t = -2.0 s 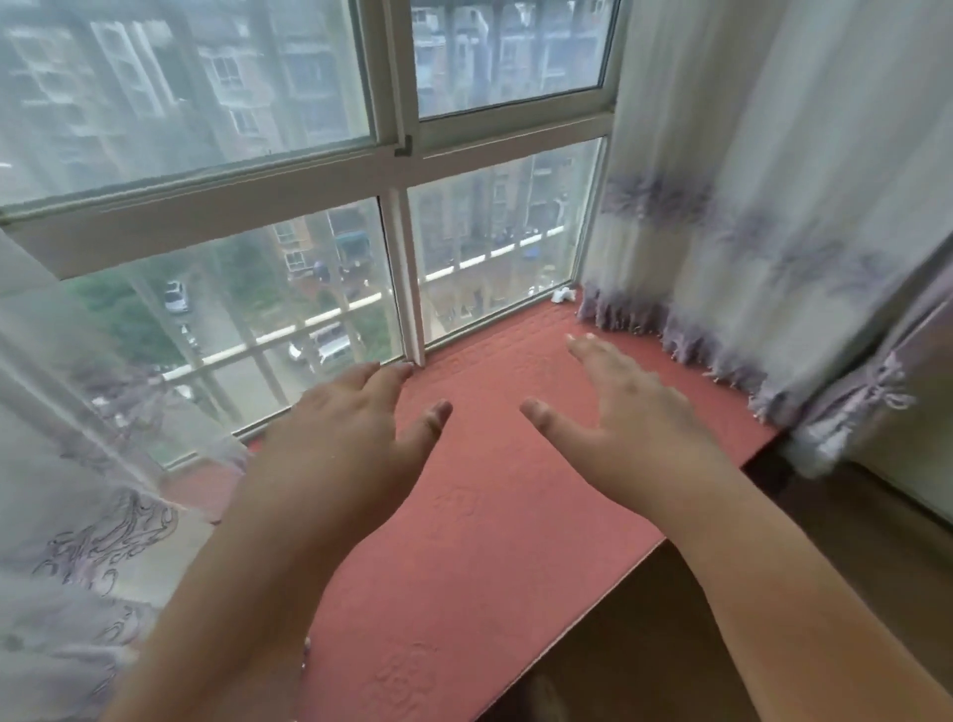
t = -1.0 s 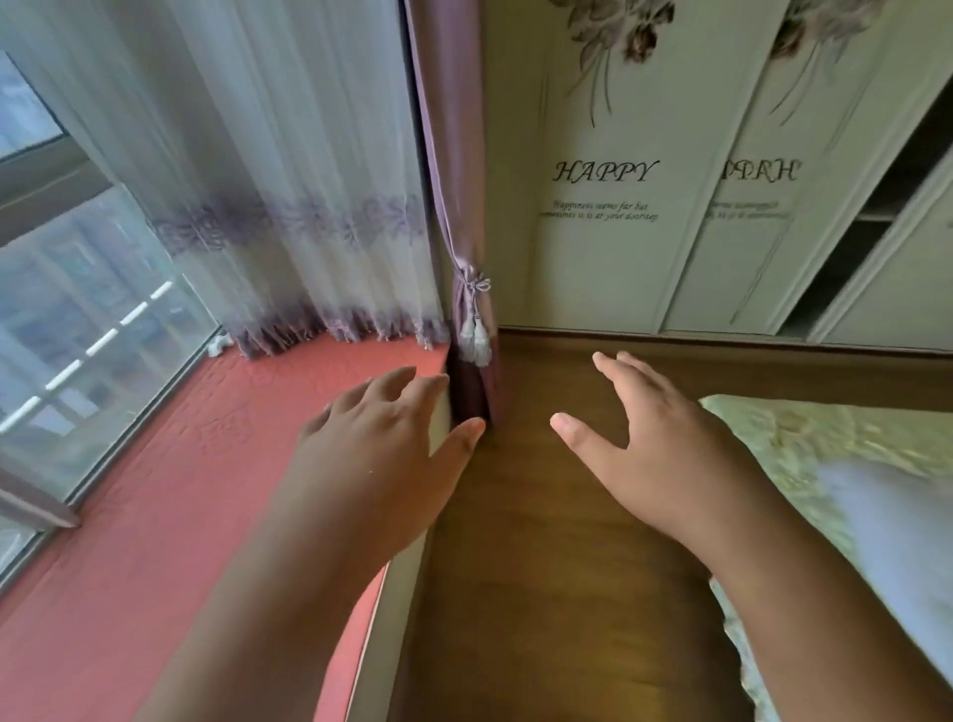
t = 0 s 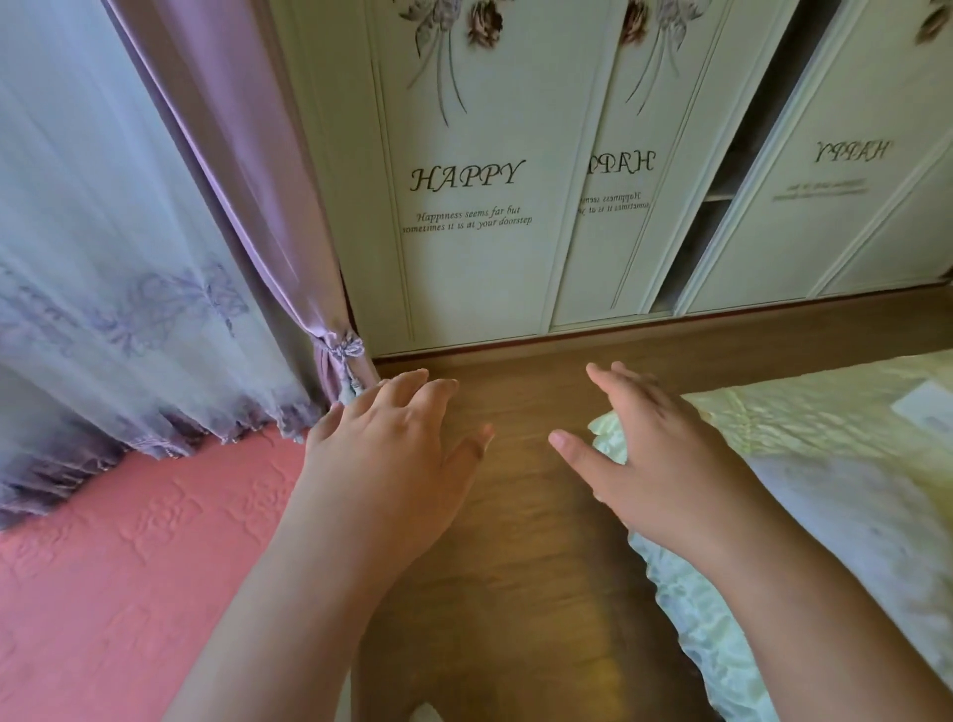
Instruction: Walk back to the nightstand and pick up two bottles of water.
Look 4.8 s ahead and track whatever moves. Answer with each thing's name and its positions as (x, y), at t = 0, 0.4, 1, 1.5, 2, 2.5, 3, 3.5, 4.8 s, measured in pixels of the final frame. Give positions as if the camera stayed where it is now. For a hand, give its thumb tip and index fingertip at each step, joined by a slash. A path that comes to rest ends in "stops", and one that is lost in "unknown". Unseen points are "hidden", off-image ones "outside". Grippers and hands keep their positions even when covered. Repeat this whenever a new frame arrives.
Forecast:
left hand: (492, 417)/(458, 365) (432, 328)/(415, 298) (486, 204)/(465, 194) (507, 167)/(490, 158) (502, 115)/(497, 108) (540, 111)/(539, 109) (617, 85)/(617, 81) (705, 102)/(713, 100) (804, 101)/(808, 103)
right hand: (558, 425)/(591, 352) (490, 333)/(524, 281) (521, 213)/(537, 188) (540, 164)/(553, 149) (526, 108)/(553, 113) (563, 117)/(593, 121) (643, 93)/(674, 91) (728, 109)/(770, 114) (823, 103)/(860, 110)

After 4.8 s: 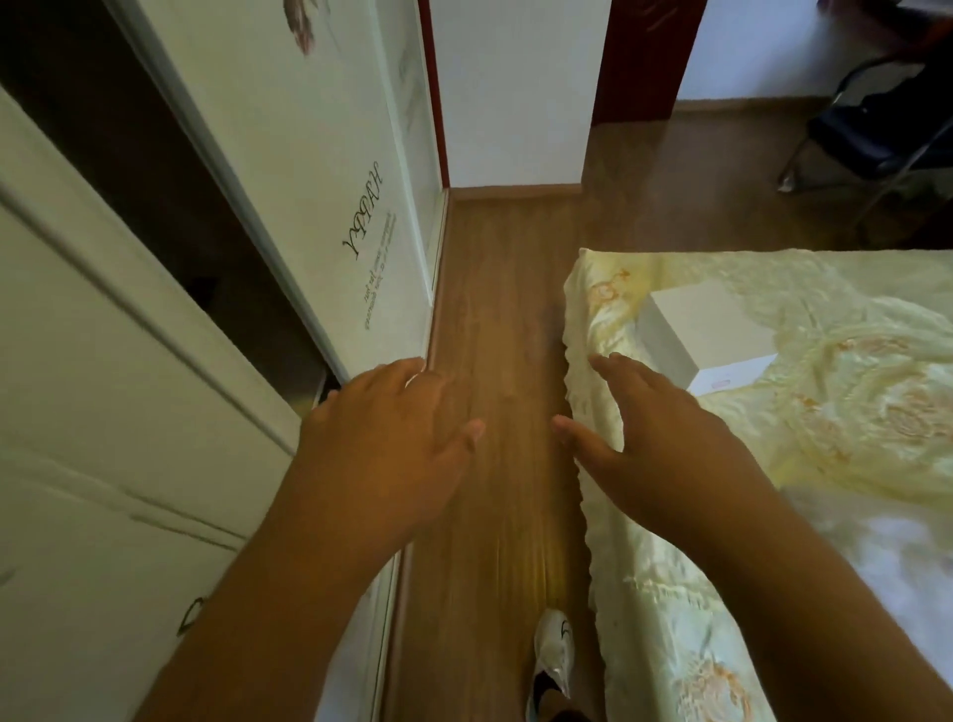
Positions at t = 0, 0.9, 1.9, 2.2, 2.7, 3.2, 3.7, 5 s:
left hand: (478, 414)/(444, 366) (560, 166)/(535, 147) (510, 30)/(495, 21) outside outside outside outside outside
right hand: (551, 410)/(590, 339) (606, 161)/(634, 133) (542, 42)/(565, 24) outside outside outside outside outside

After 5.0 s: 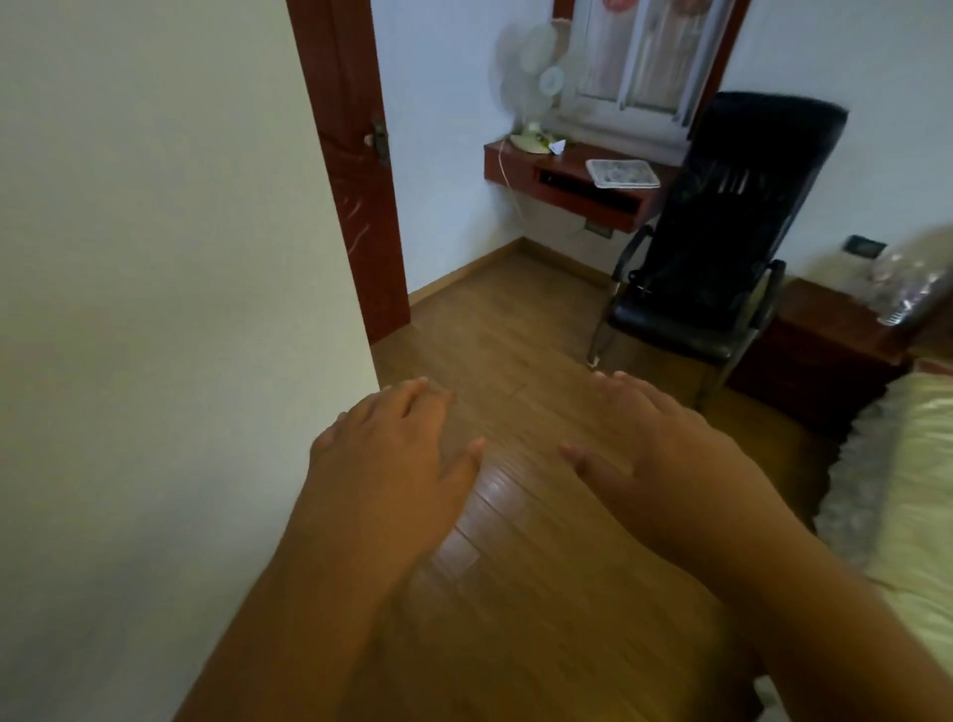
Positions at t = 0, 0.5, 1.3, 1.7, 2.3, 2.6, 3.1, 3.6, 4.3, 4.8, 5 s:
left hand: (489, 432)/(451, 375) (581, 335)/(562, 297) (711, 228)/(699, 208) (739, 191)/(741, 174) (797, 192)/(803, 181) (872, 180)/(873, 167) (950, 188)/(945, 179) outside outside outside outside
right hand: (556, 440)/(595, 357) (629, 351)/(671, 305) (746, 234)/(779, 211) (770, 198)/(815, 183) (837, 201)/(884, 197) (909, 191)/outside outside outside outside outside outside

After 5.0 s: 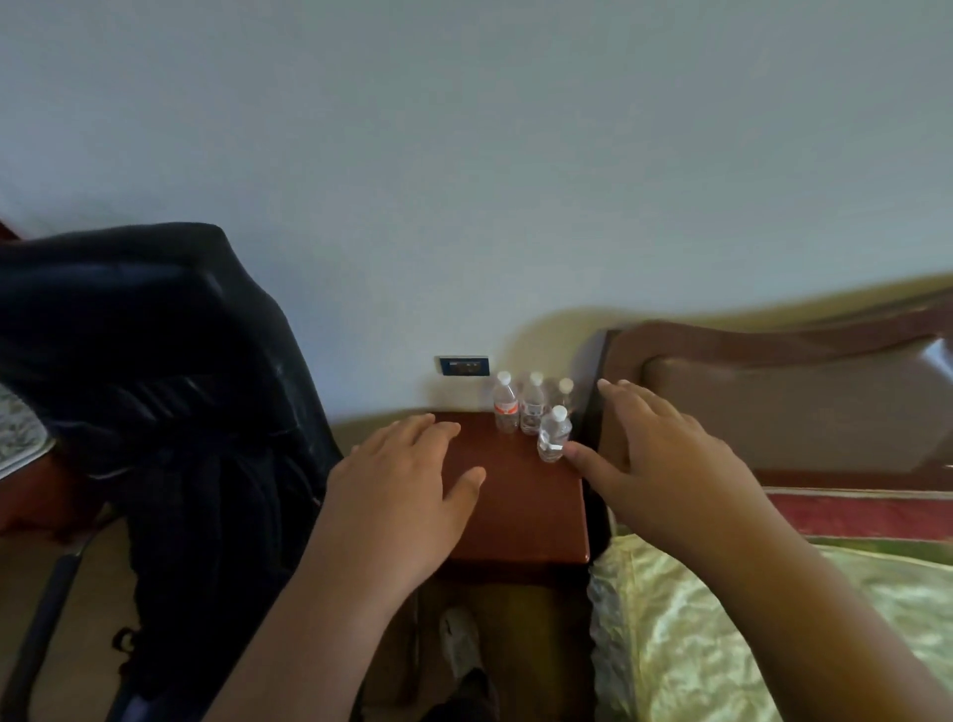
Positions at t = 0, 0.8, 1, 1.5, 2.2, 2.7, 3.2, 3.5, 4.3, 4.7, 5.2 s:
clear water bottle with white cap: (554, 435) (554, 435) (554, 435) (548, 433) (550, 437) (514, 421) (490, 419) (483, 419) (483, 430) (485, 431) (480, 414)
clear water bottle with red label: (563, 396) (563, 396) (563, 396) (563, 396) (563, 396) (563, 396) (555, 393) (558, 405) (532, 444) (537, 459) (534, 431)
left hand: (483, 459)/(460, 405) (462, 338)/(451, 319) (463, 344)/(456, 330) (498, 400)/(495, 379) (512, 427)/(502, 394) (526, 422)/(517, 390) (505, 408)/(490, 379) (497, 407)/(481, 380) (499, 420)/(483, 388) (500, 421)/(486, 391) (495, 405)/(479, 371)
right hand: (567, 438)/(598, 370) (525, 355)/(554, 324) (535, 376)/(548, 354) (544, 415)/(544, 403) (540, 415)/(541, 408) (508, 383)/(511, 369) (546, 385)/(556, 375) (560, 398)/(561, 391) (530, 448)/(528, 433) (529, 473)/(536, 440) (521, 433)/(536, 413)

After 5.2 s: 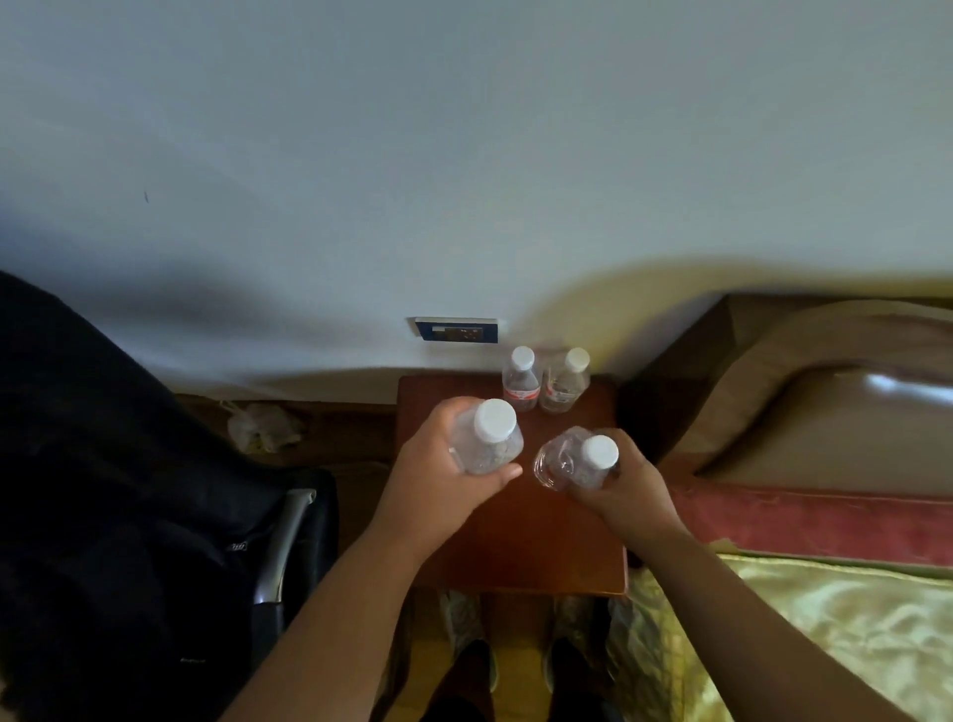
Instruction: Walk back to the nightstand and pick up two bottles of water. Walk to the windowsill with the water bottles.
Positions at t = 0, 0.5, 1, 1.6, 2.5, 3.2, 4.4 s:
clear water bottle with white cap: (485, 439) (388, 538) hidden hidden hidden hidden hidden
clear water bottle with red label: (575, 460) (828, 508) hidden hidden hidden hidden hidden
left hand: (518, 471)/(487, 406) outside/(367, 319) unknown
right hand: (558, 484)/(583, 443) (753, 679)/(878, 363) unknown

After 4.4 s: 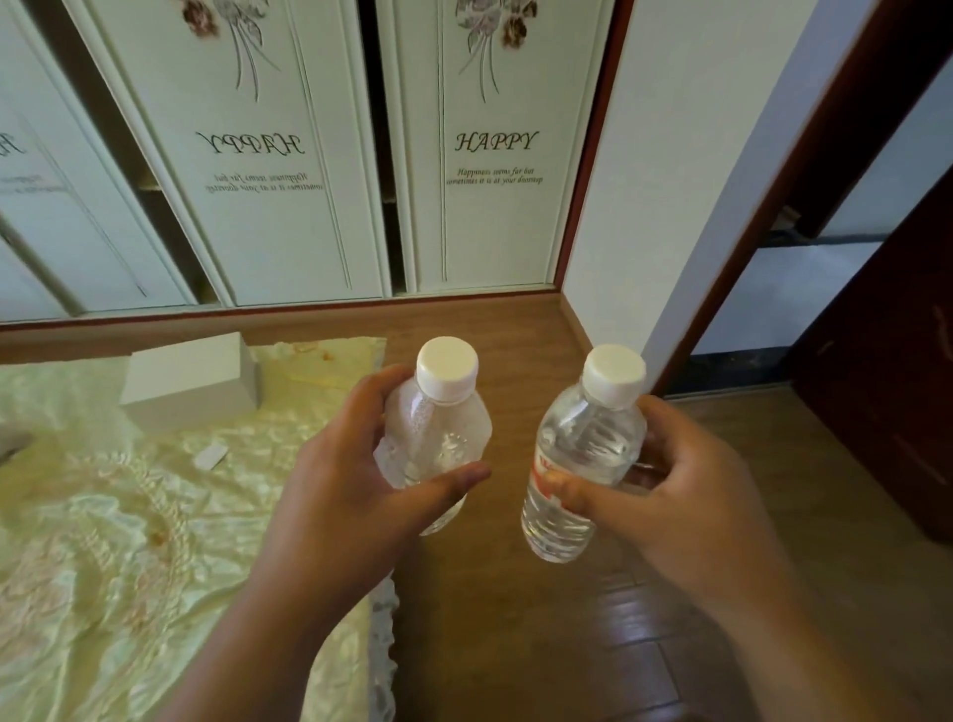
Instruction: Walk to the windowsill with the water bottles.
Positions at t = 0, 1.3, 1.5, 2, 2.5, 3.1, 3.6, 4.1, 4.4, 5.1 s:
clear water bottle with white cap: (436, 435) (445, 227) (469, 202) (464, 177) (427, 135) (403, 113) (430, 81) (424, 90) (388, 72) (281, 70)
clear water bottle with red label: (584, 454) (521, 226) (539, 198) (524, 176) (477, 134) (449, 119) (470, 90) (460, 90) (424, 75) (314, 75)
left hand: (495, 491)/(431, 370) (478, 247)/(437, 198) (501, 219)/(460, 174) (489, 190)/(456, 156) (446, 147)/(425, 116) (422, 123)/(398, 97) (449, 91)/(423, 67) (441, 97)/(418, 80) (403, 79)/(382, 62) (300, 73)/(266, 58)
right hand: (560, 496)/(585, 405) (506, 235)/(523, 206) (526, 203)/(540, 179) (512, 179)/(525, 166) (465, 136)/(483, 133) (440, 118)/(451, 116) (463, 90)/(467, 85) (453, 91)/(458, 86) (417, 76)/(424, 71) (313, 83)/(308, 68)

